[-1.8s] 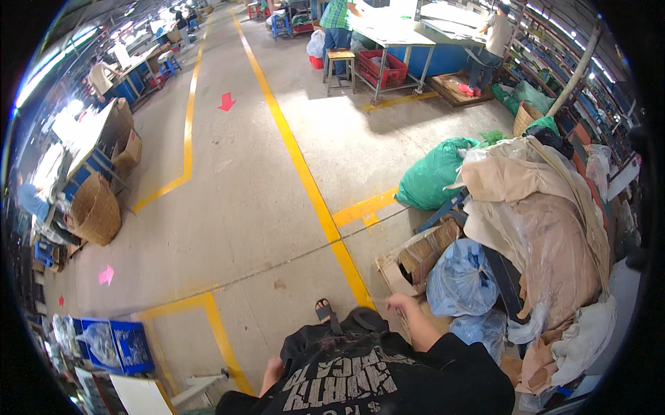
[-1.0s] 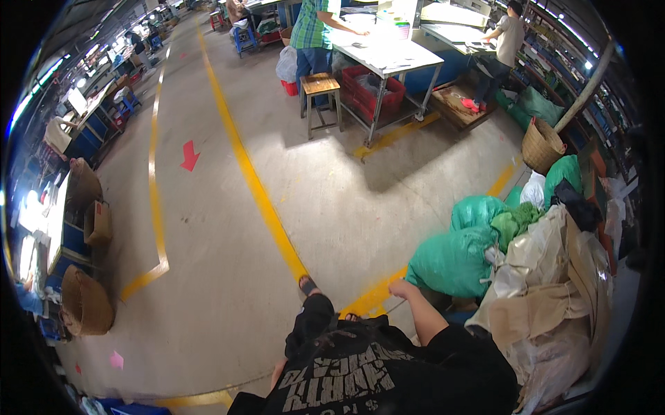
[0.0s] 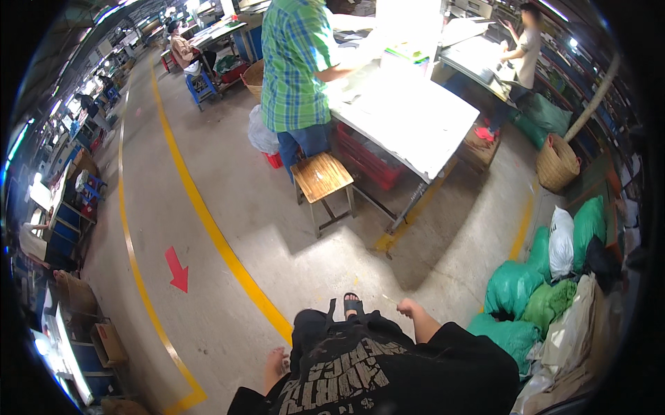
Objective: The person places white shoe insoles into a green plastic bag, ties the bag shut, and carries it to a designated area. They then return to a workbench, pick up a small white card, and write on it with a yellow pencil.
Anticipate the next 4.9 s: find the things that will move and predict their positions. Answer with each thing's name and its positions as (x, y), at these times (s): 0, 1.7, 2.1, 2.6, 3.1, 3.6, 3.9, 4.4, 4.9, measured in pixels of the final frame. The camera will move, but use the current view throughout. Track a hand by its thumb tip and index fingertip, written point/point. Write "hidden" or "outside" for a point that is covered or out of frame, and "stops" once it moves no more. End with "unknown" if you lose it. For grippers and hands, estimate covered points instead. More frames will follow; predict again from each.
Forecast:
yellow pencil: (392, 301) (258, 149) (248, 157) (251, 128) (250, 115) (205, 104) (204, 102) (185, 91) (168, 99)
small white flat piece: hidden (178, 160) (185, 128) (202, 116) hidden hidden hidden hidden hidden
left hand: (282, 347)/(284, 348) (184, 151)/(186, 154) (192, 121)/(194, 122) (209, 110)/(211, 111) (190, 135)/(191, 138) (181, 138)/(183, 142) (172, 130)/(174, 132) (161, 129)/(163, 131) (142, 127)/(143, 130)
right hand: (397, 311)/(401, 314) (260, 148)/(264, 151) (246, 156)/(248, 160) (249, 126)/(258, 130) (247, 112)/(257, 116) (203, 103)/(210, 107) (204, 102)/(209, 104) (186, 92)/(188, 93) (168, 101)/(168, 103)

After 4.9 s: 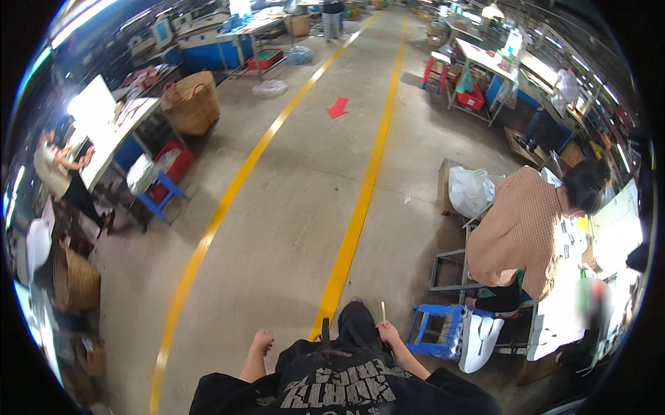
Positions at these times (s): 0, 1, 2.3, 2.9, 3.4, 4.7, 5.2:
yellow pencil: (383, 313) (397, 165) (414, 98) (429, 60) (423, 65) (415, 40) (401, 27)
left hand: (272, 335)/(272, 333) (305, 162)/(304, 168) (369, 58)/(368, 60) (381, 56)/(381, 59) (390, 38)/(389, 40) (383, 25)/(383, 27) (384, 27)/(383, 28)
right hand: (377, 327)/(375, 327) (396, 173)/(388, 171) (410, 96)/(408, 101) (427, 61)/(426, 62) (420, 63)/(419, 66) (414, 39)/(414, 41) (402, 27)/(401, 28)

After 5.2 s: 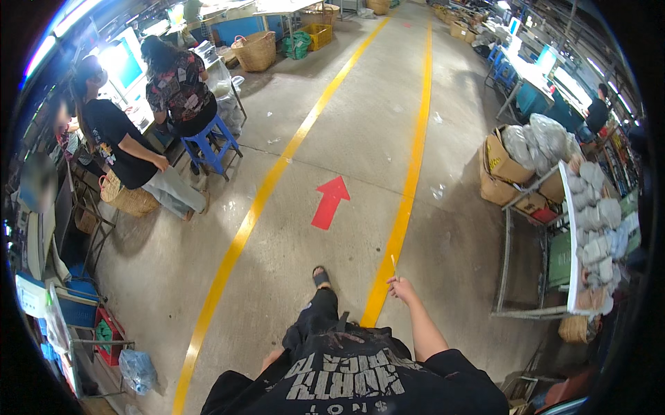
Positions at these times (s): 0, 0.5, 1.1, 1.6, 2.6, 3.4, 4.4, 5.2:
yellow pencil: (394, 268) (386, 233) (372, 121) (340, 98) (300, 47) (298, 32) (289, 11) (289, 12)
small white flat piece: hidden hidden hidden hidden (257, 70) (270, 35) (262, 2) outside
left hand: (285, 349)/(284, 349) (273, 214)/(273, 216) (289, 159)/(292, 164) (269, 110)/(267, 116) (262, 68)/(261, 72) (271, 33)/(270, 34) outside outside
right hand: (393, 286)/(388, 285) (384, 243)/(379, 246) (375, 129)/(371, 131) (339, 100)/(337, 103) (301, 50)/(299, 52) (297, 34)/(298, 35) (287, 10)/(286, 11) (287, 12)/(286, 12)

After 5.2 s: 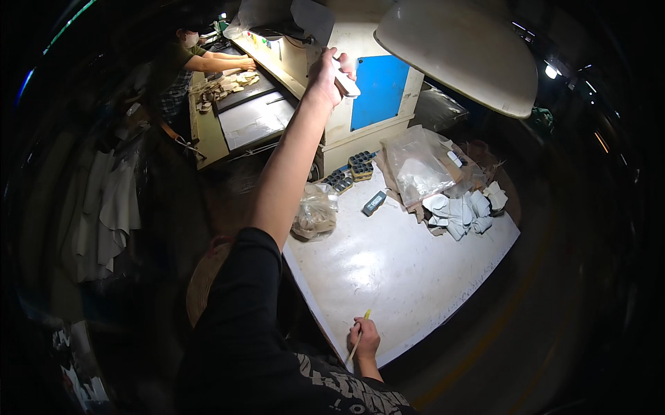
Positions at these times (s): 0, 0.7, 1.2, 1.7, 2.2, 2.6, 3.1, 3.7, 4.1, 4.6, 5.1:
yellow pencil: (359, 336) (363, 336) (364, 336) (363, 338) (363, 337) (372, 331) (361, 328) (391, 316) (345, 327) (392, 339) (375, 326)
long white paper card: (313, 20) (315, 18) (311, 15) (311, 19) (304, 102) (315, 243) (330, 264) (330, 264) (329, 270) (366, 297) (364, 297)
small white flat piece: (346, 83) (330, 70) (331, 64) (319, 68) (286, 185) (303, 302) (326, 315) (255, 298) (280, 301) (282, 296) (283, 291)
left hand: (325, 45)/(338, 49) (316, 40)/(324, 45) (311, 39)/(323, 36) (313, 40)/(314, 44) (293, 150)/(292, 157) (320, 288)/(317, 293) (333, 316)/(333, 316) (284, 282)/(281, 293) (301, 274)/(302, 283) (322, 287)/(307, 285) (324, 287)/(309, 284)
right hand: (358, 326)/(357, 321) (364, 326)/(361, 323) (365, 326)/(362, 323) (369, 323)/(365, 321) (365, 326)/(362, 323) (376, 315)/(368, 318) (348, 316)/(342, 315) (373, 286)/(366, 285) (341, 313)/(345, 306) (393, 318)/(392, 313) (375, 310)/(378, 305)

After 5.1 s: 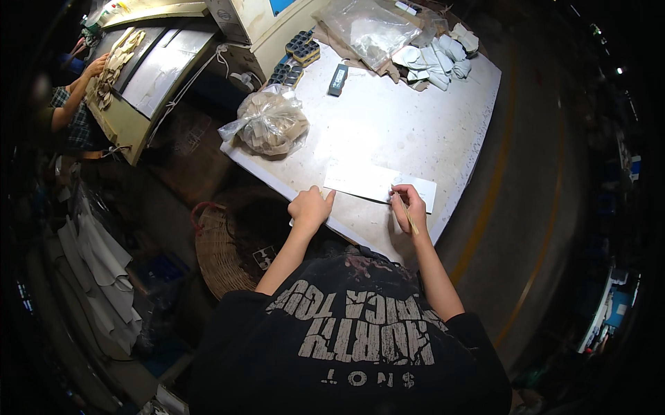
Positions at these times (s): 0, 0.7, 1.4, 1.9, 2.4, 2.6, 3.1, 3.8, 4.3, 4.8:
yellow pencil: (405, 212) (399, 190) (382, 178) (372, 176) (376, 170) (375, 181) (364, 193) (360, 203) stops
small white flat piece: (292, 222) (290, 220) (292, 220) (298, 219) (300, 216) (299, 218) (307, 214) (320, 208) (314, 207) (314, 207)
left hand: (331, 195)/(313, 200) (333, 191)/(316, 198) (333, 193)/(316, 199) (337, 191)/(321, 197) (338, 194)/(323, 199) (336, 195)/(321, 197) (331, 196)/(324, 190) (324, 210)/(325, 203) stops
right hand: (396, 194)/(396, 188) (382, 183)/(385, 181) (366, 176)/(370, 175) (357, 173)/(360, 173) (359, 169)/(363, 167) (354, 181)/(354, 179) (346, 182)/(338, 188) (338, 196)/(329, 202) stops

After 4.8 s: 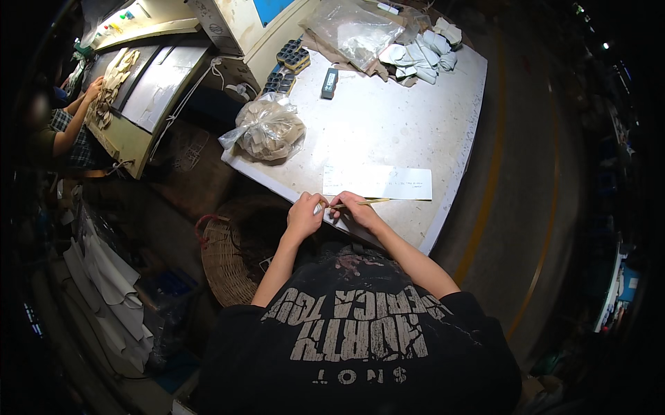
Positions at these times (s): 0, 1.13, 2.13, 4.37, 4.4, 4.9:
yellow pencil: (363, 203) (363, 203) (364, 203) (409, 171) stops
long white paper card: (377, 182) (377, 182) (377, 182) (353, 185) stops
small white flat piece: (317, 209) (319, 209) (320, 208) (299, 219) stops
left hand: (323, 208)/(323, 205) (324, 206)/(324, 203) (324, 207)/(324, 205) (326, 203)/(320, 175) stops
right hand: (341, 195)/(333, 205) (343, 192)/(333, 203) (343, 195)/(332, 206) (395, 180)/(391, 171) stops

